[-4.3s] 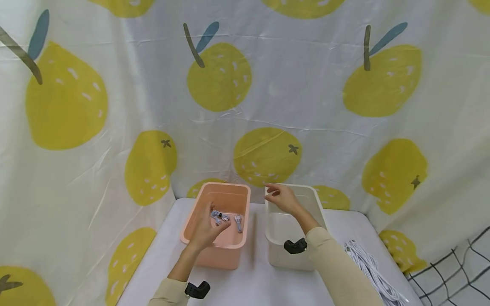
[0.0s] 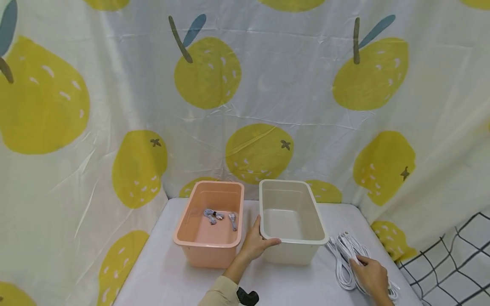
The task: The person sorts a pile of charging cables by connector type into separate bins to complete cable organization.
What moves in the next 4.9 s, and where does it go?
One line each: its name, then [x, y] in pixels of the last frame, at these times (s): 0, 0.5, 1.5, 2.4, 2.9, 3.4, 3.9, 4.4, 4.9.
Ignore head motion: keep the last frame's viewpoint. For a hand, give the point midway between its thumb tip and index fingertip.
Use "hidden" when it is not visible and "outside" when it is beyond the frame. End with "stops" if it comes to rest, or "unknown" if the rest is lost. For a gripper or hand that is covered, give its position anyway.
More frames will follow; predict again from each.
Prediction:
white coiled charging cable: [355, 258] [360, 247] [342, 210] [316, 200] [299, 198] [285, 203] [267, 222] stops
right hand: [361, 260] [367, 249] [349, 213] [321, 201] [304, 200] [291, 200] [291, 204] [293, 204] [302, 203]

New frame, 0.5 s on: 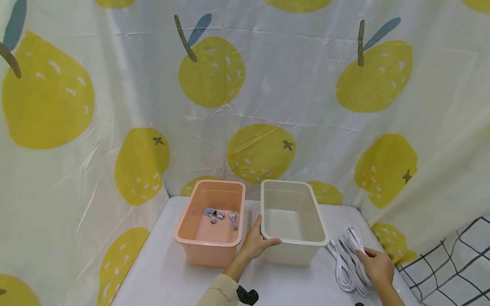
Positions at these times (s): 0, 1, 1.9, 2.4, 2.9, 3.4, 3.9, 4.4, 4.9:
white coiled charging cable: [361, 249] [343, 212] [317, 201] [301, 198] [286, 203] [268, 222] stops
right hand: [367, 251] [350, 215] [323, 202] [306, 200] [292, 200] [292, 205] [294, 205] [303, 204] [319, 209]

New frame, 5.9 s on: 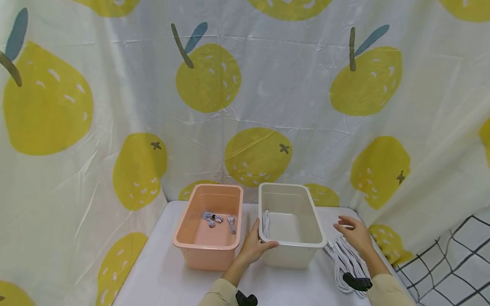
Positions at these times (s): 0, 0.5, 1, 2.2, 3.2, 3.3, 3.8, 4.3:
white coiled charging cable: hidden [359, 260] [359, 260] [358, 262] [358, 249] [358, 248] [355, 240] [349, 230]
right hand: [343, 222] [358, 236] [370, 254] [369, 270] [366, 253] [365, 251] [362, 242] [356, 232]

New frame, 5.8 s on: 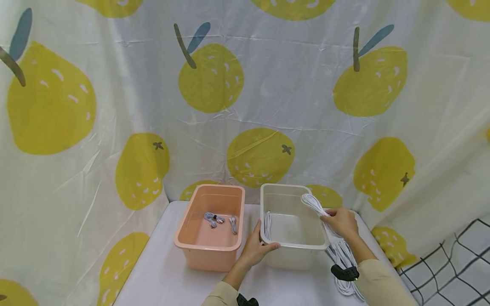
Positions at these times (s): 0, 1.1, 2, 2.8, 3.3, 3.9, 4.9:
white coiled charging cable: [323, 213] [281, 221] [276, 227] stops
right hand: [329, 216] [294, 211] [299, 215] [315, 215] [329, 220] [356, 238] [385, 283]

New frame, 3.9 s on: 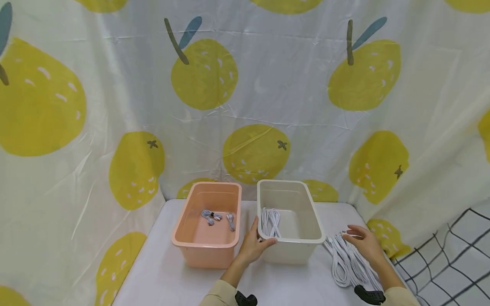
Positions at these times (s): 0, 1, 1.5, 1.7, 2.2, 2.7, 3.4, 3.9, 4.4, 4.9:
white coiled charging cable: [371, 275] [371, 270] [371, 268] [370, 269] [371, 267] [367, 255] [360, 239] [352, 229] [343, 216] [332, 208]
right hand: [352, 232] [380, 274] [378, 274] [378, 275] [381, 274] [375, 258] [368, 242] [361, 231] [352, 220] [341, 211]

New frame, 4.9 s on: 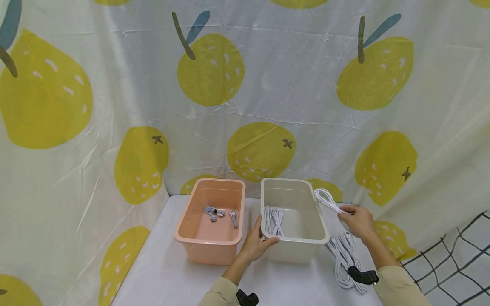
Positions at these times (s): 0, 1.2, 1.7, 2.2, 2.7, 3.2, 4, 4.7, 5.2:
white coiled charging cable: [337, 209] [294, 214] [289, 223] stops
right hand: [346, 212] [309, 199] [310, 203] [318, 206] [334, 209] [346, 217] [361, 235] [366, 253] [365, 264]

